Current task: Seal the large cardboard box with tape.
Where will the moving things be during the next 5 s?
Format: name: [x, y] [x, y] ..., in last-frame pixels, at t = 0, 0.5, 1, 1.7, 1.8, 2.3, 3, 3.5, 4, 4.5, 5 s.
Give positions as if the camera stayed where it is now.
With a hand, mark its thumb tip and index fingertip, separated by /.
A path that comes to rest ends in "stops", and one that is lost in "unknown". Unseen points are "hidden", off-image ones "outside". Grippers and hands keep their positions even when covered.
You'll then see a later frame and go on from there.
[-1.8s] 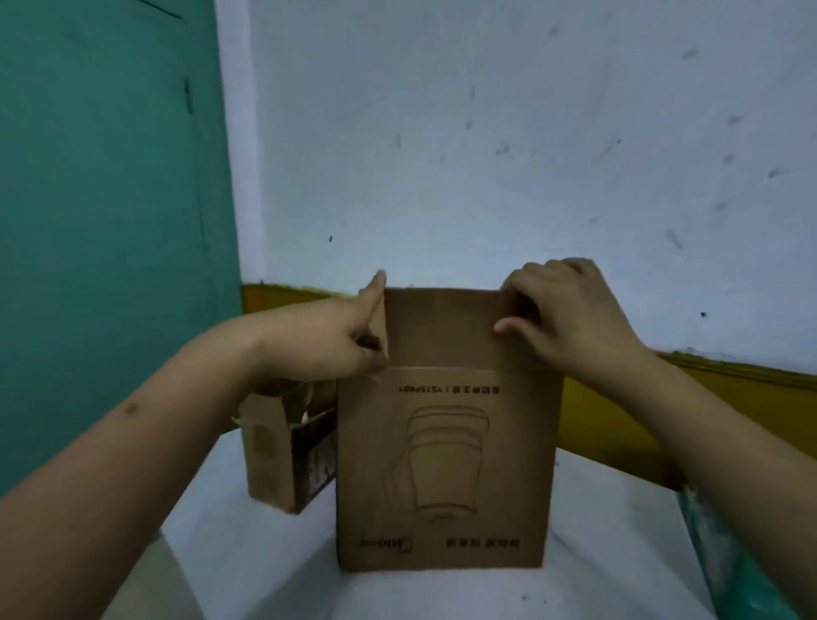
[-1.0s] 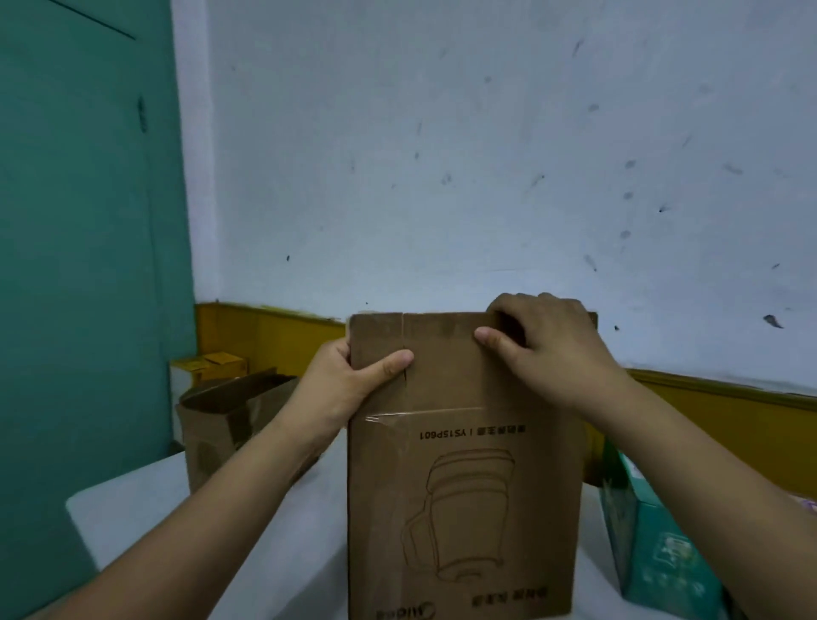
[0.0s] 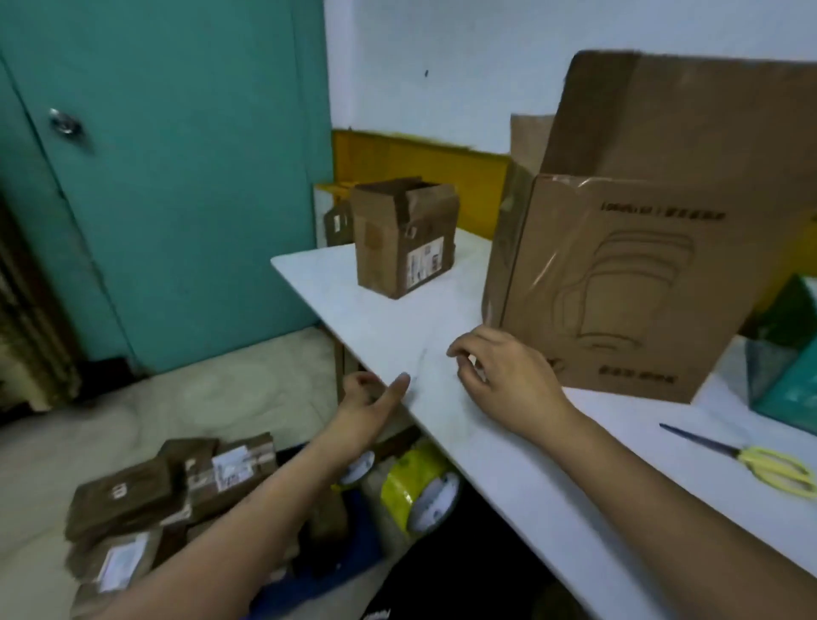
large brown Midea cardboard box: [632, 275] [632, 275] [632, 275] [632, 275] [632, 275] [632, 275] [632, 275] [663, 248] [650, 245] stops
yellow roll of clear tape: [420, 490] [394, 510] [379, 472] [481, 358] [514, 344] [583, 306] [644, 179] [665, 141] [608, 165] [591, 195] [588, 220]
left hand: [412, 375]/[375, 377] [430, 456]/[435, 472] [451, 430]/[438, 448] [544, 320]/[546, 342] [564, 306]/[570, 324] [619, 271]/[635, 280] [591, 40]/[580, 18] [613, 92]/[620, 99] [622, 76]/[599, 121] [622, 78]/[604, 120] [626, 84]/[597, 88]
right hand: [459, 355]/[449, 352] [446, 399]/[432, 392] [430, 414]/[426, 414] [543, 310]/[520, 297] [578, 286]/[556, 255] [675, 205]/[676, 194] outside outside outside/[624, 1] [588, 74]/[591, 80] [602, 129]/[576, 134]

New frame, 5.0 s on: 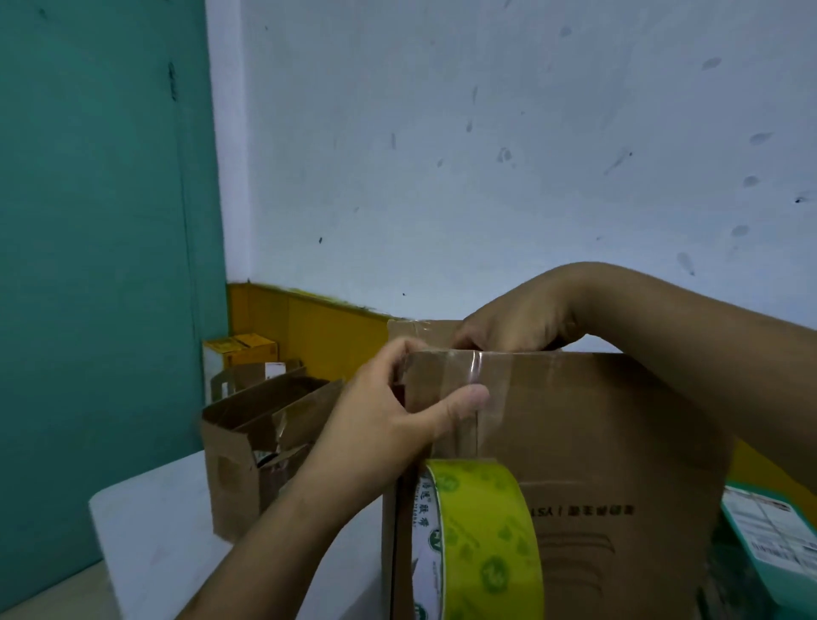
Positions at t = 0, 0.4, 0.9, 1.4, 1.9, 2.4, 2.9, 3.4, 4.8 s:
large brown Midea cardboard box: [555, 543] [560, 558] [557, 594] outside [556, 607] [556, 605] [546, 600] [547, 597] [527, 579]
yellow roll of clear tape: [476, 550] [476, 551] [474, 567] [527, 616] outside outside [493, 619] outside [473, 606]
left hand: [483, 397]/[455, 371] [478, 386]/[472, 389] [416, 420]/[466, 401] [507, 455]/[497, 422] [484, 417]/[487, 399] [493, 484]/[498, 441] [479, 470]/[478, 436] [476, 480]/[476, 445] [482, 525]/[440, 510]
right hand: [474, 399]/[446, 399] [535, 277]/[539, 320] outside/[429, 590] outside [532, 600]/outside outside outside outside outside

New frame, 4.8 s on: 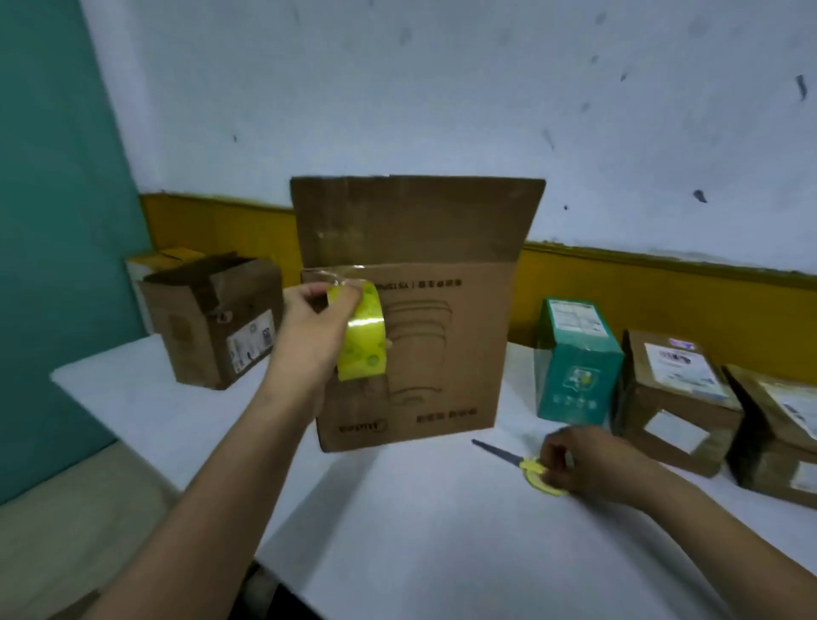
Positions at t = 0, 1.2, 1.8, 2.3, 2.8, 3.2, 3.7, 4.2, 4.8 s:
yellow roll of clear tape: [357, 330] [361, 356] [351, 358] [355, 438] [354, 451] [231, 551] outside [248, 599] [248, 599]
yellow-handled scissors: [527, 465] [390, 261] [383, 303] [404, 355] [472, 463] stops
left hand: [357, 277]/[337, 285] [367, 318]/[362, 310] [359, 315]/[357, 309] [374, 392]/[371, 395] [366, 421]/[366, 405] [257, 497]/[242, 457] [264, 552]/[255, 554] [223, 443]/[205, 424] [366, 277]/[344, 248]
right hand: [538, 472]/[546, 467] [400, 283]/[419, 297] [386, 316]/[405, 334] [407, 376]/[412, 378] [377, 388]/[388, 391] [255, 468]/[287, 479] [271, 524]/[297, 528] [306, 459]/[311, 450] [330, 195]/[363, 200]

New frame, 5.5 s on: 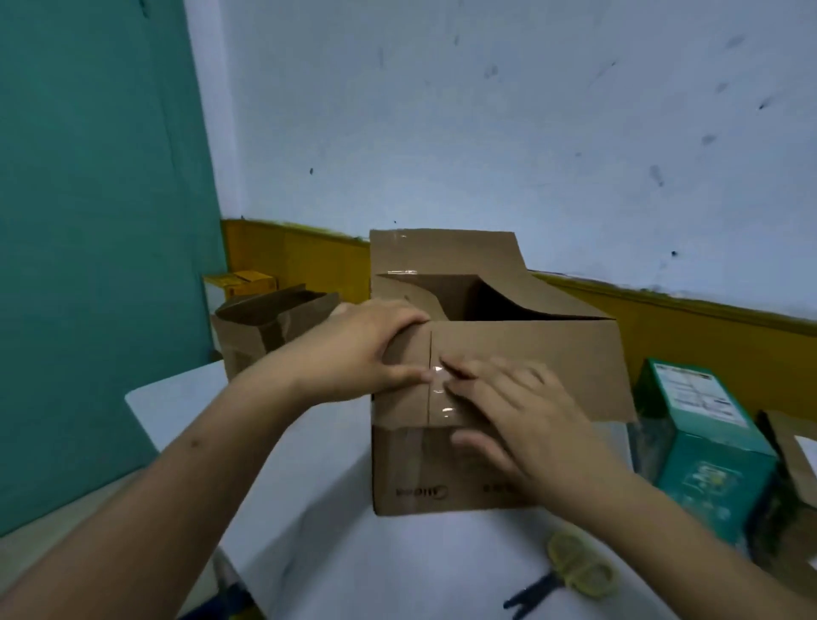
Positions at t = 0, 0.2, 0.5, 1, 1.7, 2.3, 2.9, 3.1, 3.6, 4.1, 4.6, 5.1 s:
large brown Midea cardboard box: [485, 415] [483, 413] [482, 408] [476, 410] [485, 401] [485, 401] [485, 401] [485, 401] [485, 401] [485, 401] [479, 393] [478, 401]
yellow roll of clear tape: outside outside outside outside outside [317, 606] [449, 388] [442, 415] [443, 414] [440, 422] [435, 410] [429, 491]
left hand: [442, 372]/[441, 326] [435, 365]/[426, 338] [437, 360]/[427, 340] [412, 374]/[395, 307] outside [361, 521]/[368, 507] [473, 362]/[410, 295] [464, 384]/[423, 329] [456, 370]/[408, 321] [459, 385]/[425, 330] [449, 379]/[419, 340] [442, 437]/[422, 420]
right hand: [449, 433]/[450, 378] [463, 358]/[470, 326] [459, 351]/[479, 335] [454, 361]/[472, 313] outside/[291, 611] [389, 455]/[390, 481] [425, 282]/[446, 292] [422, 298]/[436, 306] [417, 290]/[427, 302] [419, 335]/[423, 349] [399, 344]/[432, 339] [400, 339]/[430, 331]

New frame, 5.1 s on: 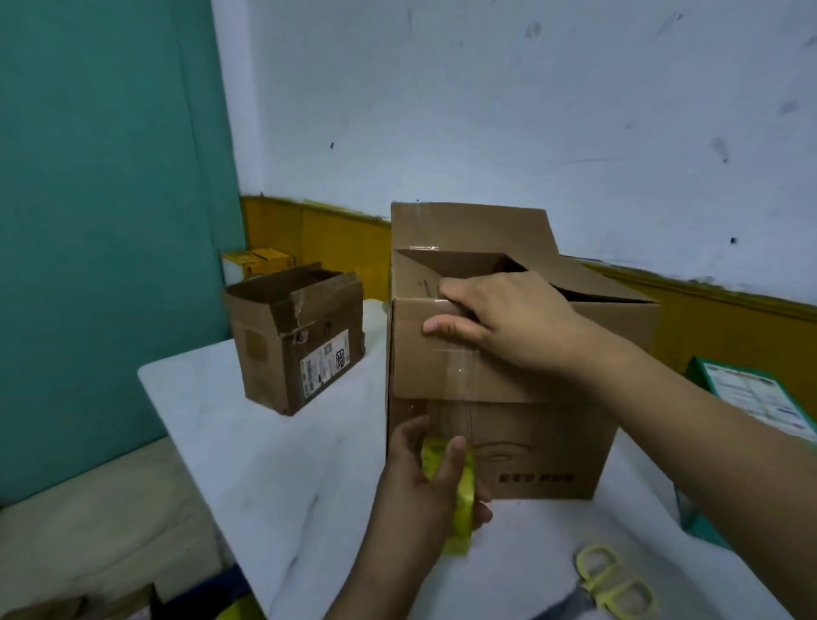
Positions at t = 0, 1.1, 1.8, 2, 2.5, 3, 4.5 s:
yellow roll of clear tape: [448, 495] [472, 513] [475, 526] [467, 518] [458, 515] [439, 546] outside
yellow-handled scissors: [588, 594] [588, 594] [615, 513] [564, 470] [507, 455] [578, 537] [590, 569]
left hand: [465, 436]/[442, 415] [479, 454]/[473, 419] [470, 455]/[471, 436] [467, 453]/[470, 449] [469, 452]/[469, 454] [452, 466]/[453, 471] [388, 528]/[416, 531]
right hand: [423, 325]/[457, 317] [565, 467]/[542, 419] [615, 555]/[625, 537] [569, 519]/[568, 502] [493, 488]/[514, 482] [584, 543]/[594, 541] [375, 542]/[384, 500]

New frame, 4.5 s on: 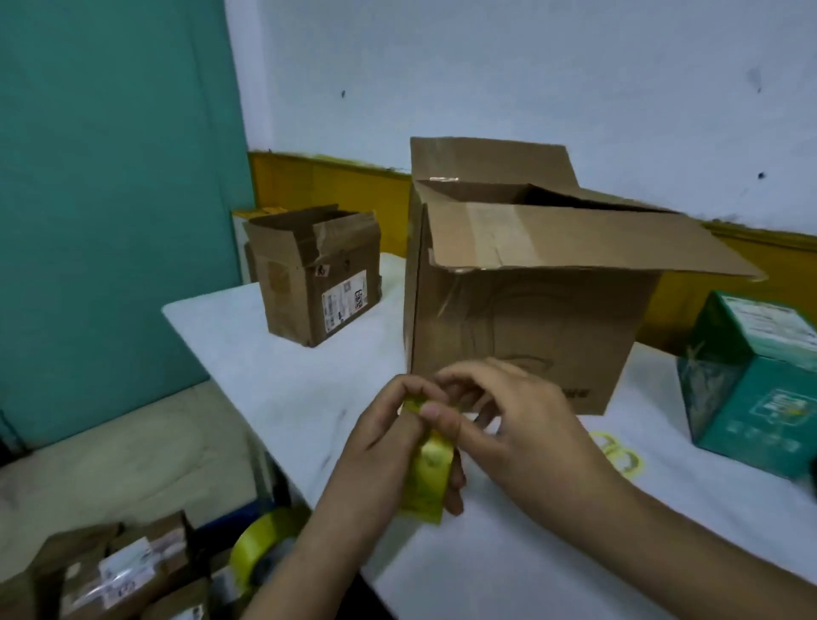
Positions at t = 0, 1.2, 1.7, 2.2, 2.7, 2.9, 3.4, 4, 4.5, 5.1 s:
large brown Midea cardboard box: [530, 307] [530, 307] [530, 307] [530, 311] [514, 313] [514, 315] [506, 303] [524, 290] [524, 290] [528, 295]
yellow roll of clear tape: [429, 460] [312, 610] [330, 593] stops
left hand: [423, 409]/[451, 412] [350, 544]/[347, 543] [420, 329]/[389, 273] [524, 208]/[537, 186] [453, 169]/[420, 157] [452, 175]/[446, 185] [490, 177]/[495, 169] [528, 195]/[544, 186] [541, 185]/[556, 177] [316, 380]/[306, 376]
right hand: [418, 406]/[421, 382] [322, 506]/[363, 428] [521, 347]/[509, 340] [645, 240]/[678, 176] [634, 177]/[639, 154] [633, 181]/[610, 171] [603, 182]/[595, 184] [563, 207]/[543, 179] [573, 183]/[548, 175] [457, 412]/[446, 409]

